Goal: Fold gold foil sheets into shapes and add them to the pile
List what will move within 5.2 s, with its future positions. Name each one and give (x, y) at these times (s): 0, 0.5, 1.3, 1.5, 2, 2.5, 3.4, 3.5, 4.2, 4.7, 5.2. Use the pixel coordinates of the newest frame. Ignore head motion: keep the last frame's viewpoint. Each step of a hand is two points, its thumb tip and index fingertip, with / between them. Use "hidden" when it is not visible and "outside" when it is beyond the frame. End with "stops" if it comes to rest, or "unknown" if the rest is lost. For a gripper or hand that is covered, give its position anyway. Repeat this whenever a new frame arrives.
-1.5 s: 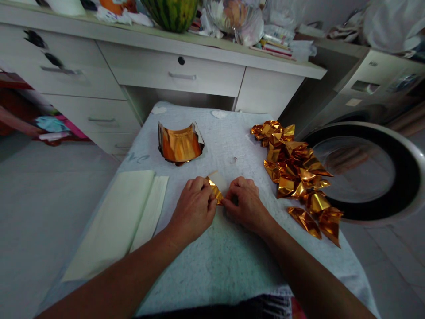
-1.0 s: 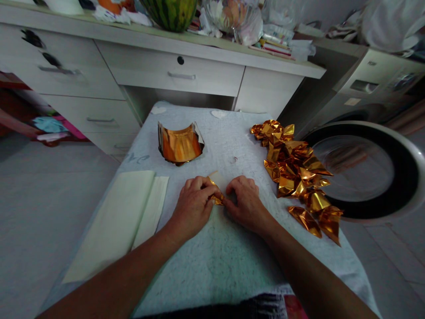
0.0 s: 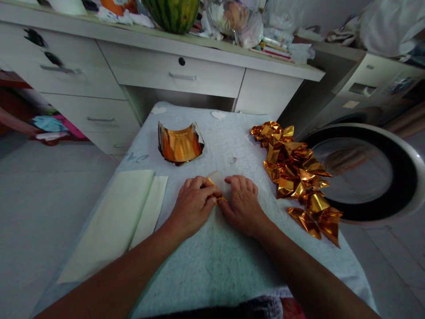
left hand: (213, 196)/(222, 196) (214, 199)/(222, 197) (213, 199)/(223, 199) (213, 199)/(223, 199) (211, 194)/(219, 189) (207, 191)/(208, 173) (207, 198)/(210, 179) (207, 197)/(212, 183) (207, 200)/(219, 195) (221, 208)/(226, 207) (215, 207)/(216, 210)
right hand: (221, 198)/(224, 181) (220, 199)/(226, 175) (231, 204)/(224, 175) (235, 206)/(226, 174) (226, 205)/(228, 178) (231, 199)/(229, 180) (241, 191)/(233, 188) (240, 191)/(233, 185) (234, 197)/(226, 189) (237, 197)/(225, 190) (228, 207)/(222, 203)

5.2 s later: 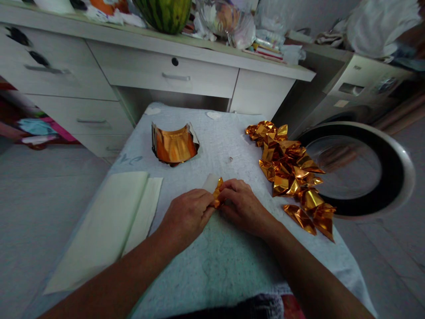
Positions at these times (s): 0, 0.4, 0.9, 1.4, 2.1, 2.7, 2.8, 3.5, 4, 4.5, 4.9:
left hand: (211, 207)/(212, 210) (210, 210)/(210, 213) (207, 205)/(206, 211) (208, 203)/(205, 210) (207, 203)/(204, 211) (206, 203)/(213, 200) (206, 204)/(213, 199) (206, 204)/(212, 199) (202, 206)/(212, 200) (201, 207)/(212, 199) (206, 205)/(213, 200)
right hand: (224, 206)/(218, 203) (221, 208)/(215, 207) (218, 202)/(218, 205) (217, 198)/(219, 203) (216, 200)/(219, 203) (217, 200)/(219, 202) (217, 200)/(219, 201) (220, 201)/(215, 192) (227, 203)/(214, 189) (227, 201)/(212, 185) (230, 201)/(218, 184)

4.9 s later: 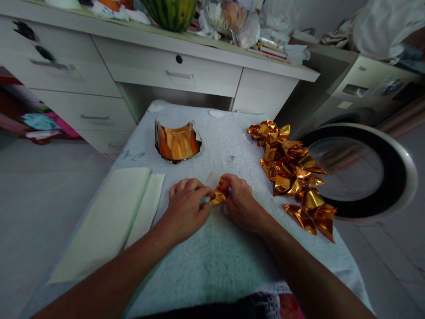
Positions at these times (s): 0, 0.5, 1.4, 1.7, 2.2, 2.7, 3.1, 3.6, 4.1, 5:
gold foil sheet with white backing: (218, 193) (219, 190) (218, 188) (217, 183) (214, 183) (214, 179) (210, 178) (212, 189) stops
left hand: (207, 203)/(214, 197) (212, 201)/(214, 197) (211, 200)/(208, 172) (211, 194)/(208, 169) (202, 177)/(196, 178) (215, 188)/(208, 173) (207, 186)/(203, 172) (204, 193)/(211, 176) (202, 194)/(213, 187) (205, 199)/(209, 198)
right hand: (231, 199)/(219, 182) (228, 183)/(226, 178) (226, 187)/(221, 177) (228, 184)/(230, 178) (226, 184)/(228, 184) (223, 186)/(230, 183) (226, 186)/(228, 176) (230, 205)/(219, 193) (218, 205)/(210, 211) (215, 200)/(215, 202)

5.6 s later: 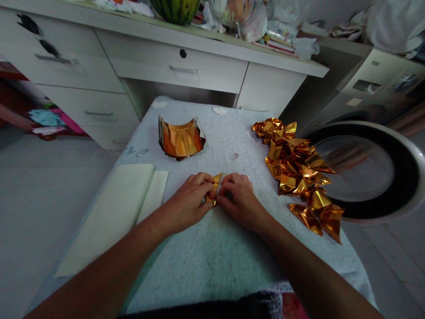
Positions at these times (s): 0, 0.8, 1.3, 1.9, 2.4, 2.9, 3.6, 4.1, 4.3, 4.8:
left hand: (210, 202)/(213, 202) (212, 201)/(212, 205) (212, 204)/(212, 203) (212, 204)/(213, 201) (212, 204)/(215, 200) (211, 204)/(217, 200) (216, 196)/(218, 201) (210, 193)/(210, 178) (210, 194)/(206, 183) (205, 178)/(206, 176)
right hand: (219, 198)/(218, 199) (218, 198)/(218, 200) (217, 196)/(219, 199) (218, 196)/(220, 197) (217, 199)/(223, 196) (221, 197)/(222, 191) (225, 185)/(215, 174) (225, 187)/(220, 182) (226, 186)/(223, 187) (230, 185)/(231, 184)

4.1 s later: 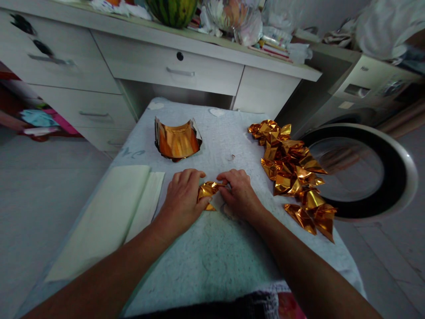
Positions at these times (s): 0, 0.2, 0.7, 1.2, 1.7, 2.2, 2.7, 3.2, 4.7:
left hand: (206, 194)/(206, 179) (207, 195)/(202, 183) (201, 179)/(203, 177) (198, 185)/(205, 183) (201, 186)/(210, 187) (204, 206)/(211, 200) (210, 207)/(214, 196) (208, 200)/(210, 204) (211, 195)/(212, 201)
right hand: (221, 188)/(216, 183) (222, 187)/(219, 188) (226, 186)/(227, 185) (222, 192)/(217, 195) (219, 211)/(216, 197) (216, 215)/(217, 200) (216, 206)/(212, 198) (225, 199)/(221, 195) (229, 186)/(221, 187)

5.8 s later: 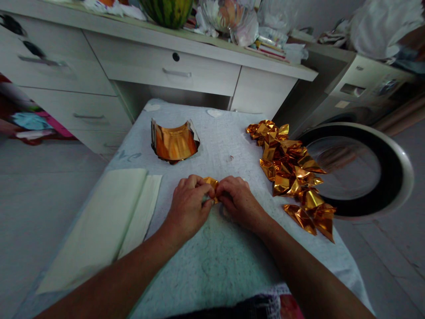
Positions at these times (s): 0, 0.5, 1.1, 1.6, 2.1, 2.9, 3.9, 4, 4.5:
left hand: (208, 199)/(213, 198) (208, 203)/(212, 198) (204, 203)/(212, 197) (203, 203)/(211, 198) (203, 203)/(211, 198) (194, 204)/(211, 187) (202, 196)/(203, 202) stops
right hand: (221, 196)/(217, 198) (218, 199)/(216, 198) (219, 197)/(215, 193) (227, 200)/(217, 193) (220, 202)/(212, 199) (217, 201)/(216, 205) (230, 202)/(223, 201) (228, 204)/(222, 200) (228, 196)/(222, 200)

